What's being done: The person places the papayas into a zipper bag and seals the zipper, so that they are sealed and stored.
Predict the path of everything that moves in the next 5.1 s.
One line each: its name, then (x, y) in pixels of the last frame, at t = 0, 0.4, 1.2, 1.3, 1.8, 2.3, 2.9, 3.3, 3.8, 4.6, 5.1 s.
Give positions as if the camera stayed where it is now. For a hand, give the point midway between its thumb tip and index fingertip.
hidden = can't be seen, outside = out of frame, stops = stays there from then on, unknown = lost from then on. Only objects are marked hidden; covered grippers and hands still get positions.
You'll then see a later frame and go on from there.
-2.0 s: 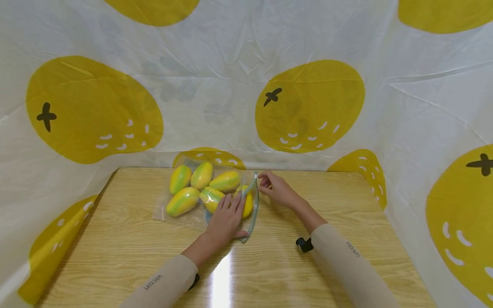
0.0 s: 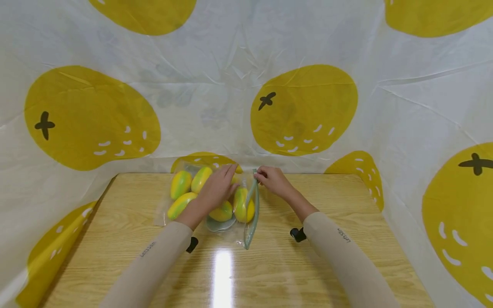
clear zipper bag of papayas: (210, 202) (213, 202) (216, 201) (217, 201) (221, 197) (224, 198) (227, 199) (229, 199) (230, 200) (232, 201) (231, 204)
yellow-green papaya: (244, 205) (244, 205) (251, 205) (251, 204) (255, 202) (255, 202) (256, 206) (257, 207) stops
left hand: (243, 174) (252, 164) (261, 169) (262, 169) (261, 166) (259, 164) (259, 162) (259, 162) (261, 160) (263, 165) (236, 175)
right hand: (259, 178) (260, 176) (263, 174) (264, 175) (267, 183) (268, 192) (274, 206) (278, 214) (284, 230) (288, 237) (288, 237)

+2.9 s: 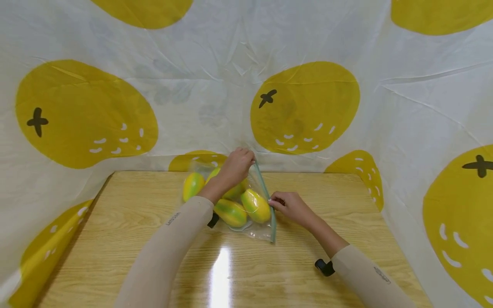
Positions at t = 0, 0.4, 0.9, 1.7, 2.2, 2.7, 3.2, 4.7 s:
clear zipper bag of papayas: (226, 198) (228, 199) (229, 199) (231, 201) (230, 203) (231, 203) (231, 204) (257, 198)
yellow-green papaya: (256, 206) (257, 207) (257, 208) (259, 208) (259, 208) (259, 208) (258, 209) (284, 201)
left hand: (259, 162) (259, 161) (261, 159) (263, 164) (236, 174) (208, 183) (202, 196) (234, 192)
right hand: (274, 206) (277, 215) (283, 230) (287, 237) (288, 237) (288, 199) (263, 199) (288, 196)

